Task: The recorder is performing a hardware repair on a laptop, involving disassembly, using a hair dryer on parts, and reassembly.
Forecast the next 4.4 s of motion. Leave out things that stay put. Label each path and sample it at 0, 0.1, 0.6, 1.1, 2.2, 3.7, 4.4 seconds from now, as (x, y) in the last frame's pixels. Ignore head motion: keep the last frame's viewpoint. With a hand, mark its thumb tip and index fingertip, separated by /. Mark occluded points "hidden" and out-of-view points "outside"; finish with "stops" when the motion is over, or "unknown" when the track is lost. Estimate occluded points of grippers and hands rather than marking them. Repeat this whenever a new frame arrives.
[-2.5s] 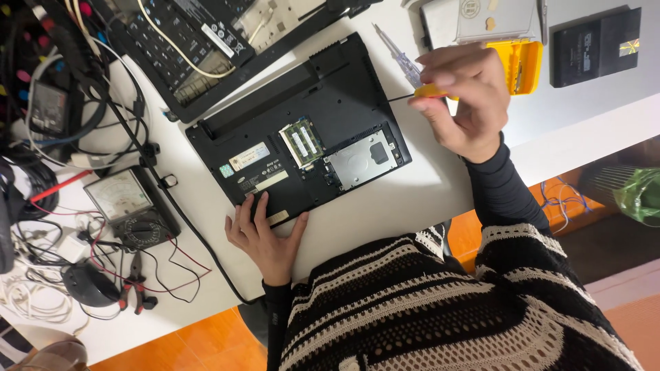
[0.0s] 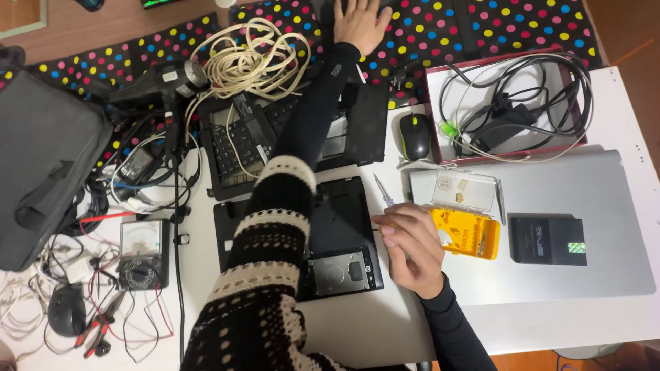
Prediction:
yellow and red screwdriver: (386, 228) (385, 230) (365, 245) (361, 230) (356, 238) (360, 248) (361, 240)
right hand: (386, 230)/(387, 227) (385, 230)/(387, 226) (358, 243)/(364, 239) (353, 231)/(365, 226) (353, 235)/(361, 229) (354, 246)/(368, 236) (360, 237)/(369, 229)

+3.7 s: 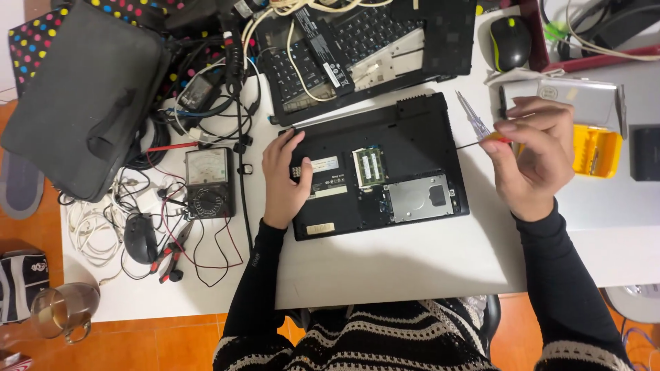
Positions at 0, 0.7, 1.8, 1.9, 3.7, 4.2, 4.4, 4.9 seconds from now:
yellow and red screwdriver: (491, 139) (484, 138) (488, 112) (487, 112) hidden (648, 81) (644, 79) (642, 79)
left hand: (305, 161)/(300, 134) (304, 160)/(300, 134) (312, 152)/(308, 125) (310, 152)/(307, 126) (514, 128)/(534, 116) (536, 121)/(537, 113) (536, 123)/(534, 116) (535, 118)/(535, 112)
right hand: (483, 139)/(503, 123) (482, 136)/(498, 123) (474, 124)/(495, 105) (474, 123)/(496, 103) outside outside outside outside

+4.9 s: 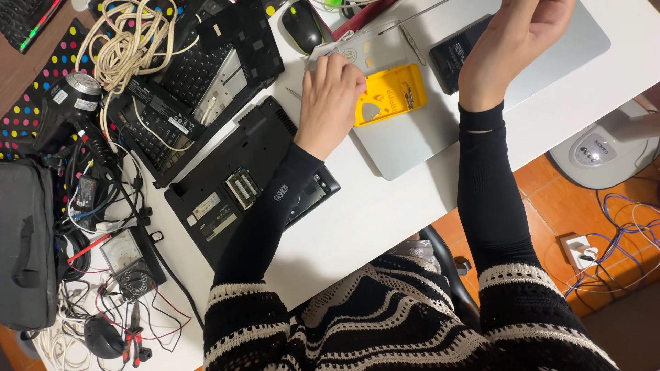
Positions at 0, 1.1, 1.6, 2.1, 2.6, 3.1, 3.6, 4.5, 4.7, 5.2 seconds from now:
yellow and red screwdriver: (418, 14) (297, 148) (302, 144) (293, 150) (294, 148) (267, 125) (264, 137) (277, 149) stops
left hand: (362, 87)/(357, 83) (240, 185)/(226, 192) (246, 181)/(228, 188) (244, 175)/(234, 182) (246, 174)/(237, 181) (261, 169)/(250, 167) (277, 152)/(270, 153) (266, 161)/(264, 152) (256, 176)/(254, 167) (223, 188)/(228, 180)
right hand: outside (352, 164)/(310, 105) (350, 160)/(319, 103) (330, 161)/(315, 108) (333, 156)/(318, 105) (291, 145)/(307, 99) (303, 106)/(312, 106) (292, 120)/(303, 124) stops

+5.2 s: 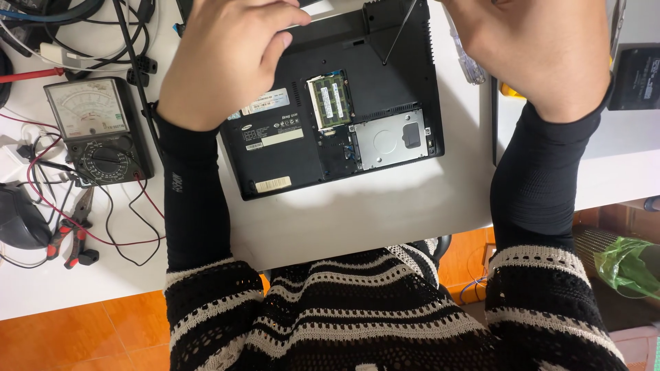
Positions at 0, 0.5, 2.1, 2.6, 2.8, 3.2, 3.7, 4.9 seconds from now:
yellow and red screwdriver: (402, 27) (407, 26) (491, 4) (425, 31) (420, 32) (464, 8) (475, 25) (461, 36)
left hand: (279, 37)/(296, 28) (257, 33)/(274, 19) (372, 76)/(387, 56) (370, 76)/(379, 56) (367, 74)/(379, 56) (373, 73)/(388, 55) (384, 81)/(395, 59) (376, 97)/(374, 54)
right hand: outside/(468, 10) outside (469, 7)/outside (483, 28)/(515, 4) (493, 21)/(503, 27) (463, 18)/(478, 4) (451, 42)/(474, 8) (441, 45)/(455, 23)

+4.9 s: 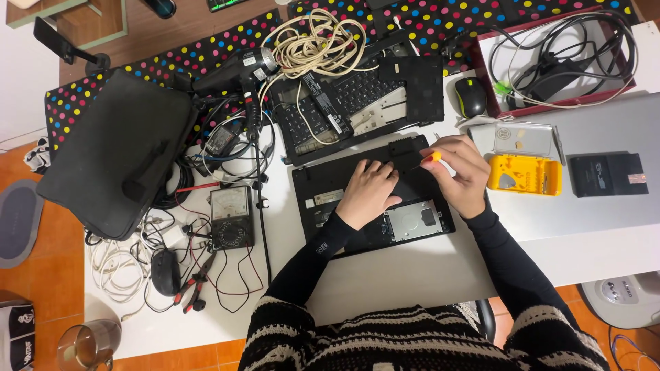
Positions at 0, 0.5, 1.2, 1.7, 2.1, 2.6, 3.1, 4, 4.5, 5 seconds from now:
yellow and red screwdriver: (432, 158) (431, 153) (591, 125) outside outside outside (556, 183) (545, 190) (521, 182) (436, 166)
left hand: (399, 201)/(393, 175) (401, 199)/(396, 172) (458, 171)/(457, 165) (495, 158)/(492, 159) (495, 155)/(492, 153) (450, 165)/(448, 158) (385, 178)/(377, 170) (380, 185)/(361, 169) (381, 178)/(370, 164) (373, 186)/(362, 167)
right hand: (422, 163)/(427, 152) (421, 157)/(428, 149) outside outside outside outside (631, 201)/(613, 169) (609, 216)/(590, 173) (570, 200)/(585, 168) (443, 183)/(466, 158)

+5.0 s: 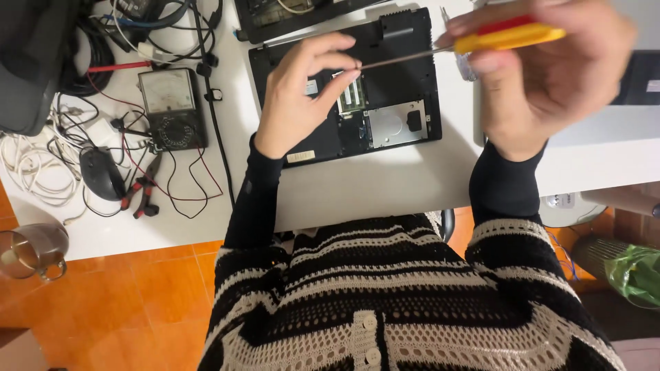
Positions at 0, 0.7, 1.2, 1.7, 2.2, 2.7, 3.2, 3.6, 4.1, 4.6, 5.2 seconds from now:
yellow and red screwdriver: (466, 43) (368, 114) (355, 130) (350, 134) (347, 140) (344, 142) (352, 158) (347, 161) (345, 164) (354, 168) (345, 177)
left hand: (355, 75)/(345, 43) (342, 150)/(327, 119) (318, 161)/(306, 133) (321, 160)/(309, 135) (321, 161)/(309, 134) (321, 159)/(309, 131) (321, 166)/(310, 138) stops
right hand: (466, 75)/(523, 30) (368, 117)/(376, 91) (354, 136)/(357, 114) (348, 142)/(350, 122) (344, 148)/(346, 129) (348, 147)/(338, 133) (352, 160)/(343, 148) (353, 168)/(344, 163) (349, 171)/(347, 163) (343, 172)/(348, 162) (343, 184)/(343, 170)

